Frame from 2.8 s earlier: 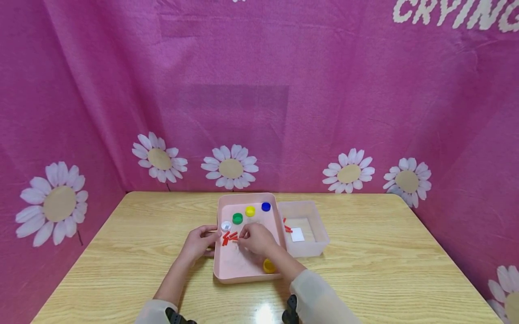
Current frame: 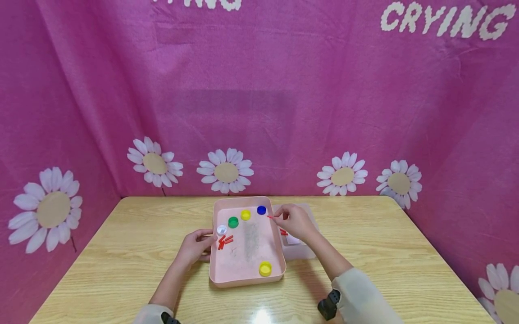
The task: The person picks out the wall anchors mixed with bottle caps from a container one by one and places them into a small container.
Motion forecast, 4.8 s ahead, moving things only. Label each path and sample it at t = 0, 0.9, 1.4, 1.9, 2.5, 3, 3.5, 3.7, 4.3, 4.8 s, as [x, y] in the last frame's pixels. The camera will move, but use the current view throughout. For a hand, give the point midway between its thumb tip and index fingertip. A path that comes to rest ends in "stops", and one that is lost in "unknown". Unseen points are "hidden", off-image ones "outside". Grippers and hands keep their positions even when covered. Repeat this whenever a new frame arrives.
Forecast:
red wall anchor: [271, 217] [286, 216] [283, 218] [283, 222] hidden hidden hidden hidden hidden [295, 221]
right hand: [277, 217] [291, 217] [289, 218] [290, 220] [290, 218] [288, 216] [282, 214] [278, 214] [269, 214] [259, 217]

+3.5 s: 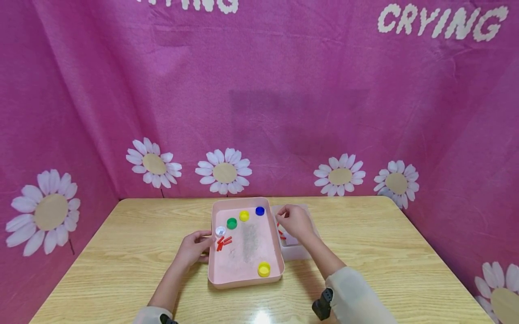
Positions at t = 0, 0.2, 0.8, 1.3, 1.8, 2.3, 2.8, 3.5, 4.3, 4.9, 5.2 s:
red wall anchor: [228, 242] [228, 242] [228, 242] [228, 242] [228, 242] [228, 242] [228, 242] [226, 243] [229, 239] [234, 231] [238, 228]
right hand: [281, 215] [277, 215] [268, 215] [258, 218] [247, 226] [239, 236] [232, 241] [233, 241] [234, 237] [242, 230] [244, 227]

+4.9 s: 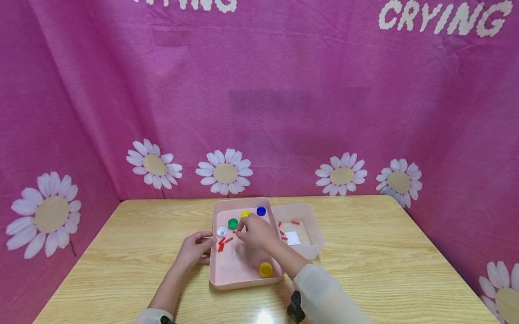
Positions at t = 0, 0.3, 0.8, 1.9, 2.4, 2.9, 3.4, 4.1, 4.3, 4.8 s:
red wall anchor: [235, 232] [239, 229] [246, 228] [269, 221] [281, 218] [286, 219] hidden hidden hidden hidden
right hand: [243, 231] [245, 227] [252, 226] [274, 219] [286, 218] [291, 219] [291, 218] [285, 215] [280, 215] [268, 215]

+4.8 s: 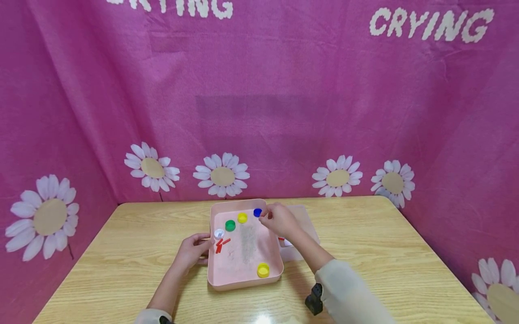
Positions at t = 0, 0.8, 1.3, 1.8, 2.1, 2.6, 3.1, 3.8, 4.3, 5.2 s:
red wall anchor: [226, 241] [226, 241] [226, 241] [226, 241] [225, 242] [226, 242] [225, 242] [229, 236] [238, 229] [262, 217]
right hand: [264, 216] [246, 225] [236, 233] [234, 238] [232, 240] [232, 241] [233, 240] [237, 235] [244, 227] [269, 216]

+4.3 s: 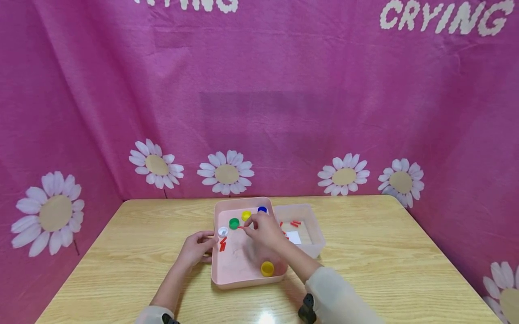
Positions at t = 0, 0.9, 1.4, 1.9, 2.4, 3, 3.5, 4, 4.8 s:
red wall anchor: [242, 228] [266, 216] [283, 216] [289, 216] [286, 216] hidden hidden hidden [294, 228]
right hand: [248, 225] [274, 215] [289, 216] [294, 216] [291, 217] [291, 215] [284, 214] [270, 214] [246, 227]

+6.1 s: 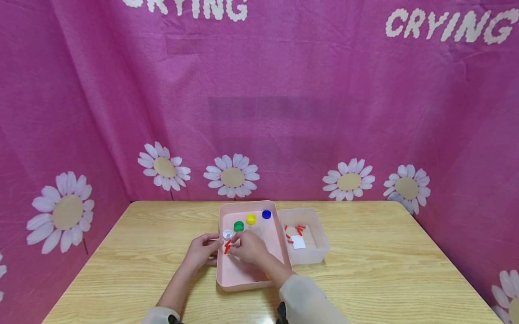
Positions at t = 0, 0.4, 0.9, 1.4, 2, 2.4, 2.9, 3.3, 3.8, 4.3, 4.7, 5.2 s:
red wall anchor: [229, 248] [229, 246] [228, 246] [229, 245] [231, 241] [234, 238] [241, 234] [249, 230] [265, 227] [279, 225] [293, 225] [294, 224]
right hand: [235, 244] [233, 246] [233, 246] [233, 244] [235, 239] [238, 236] [244, 234] [253, 229] [267, 226] [281, 225] [294, 225] [296, 223]

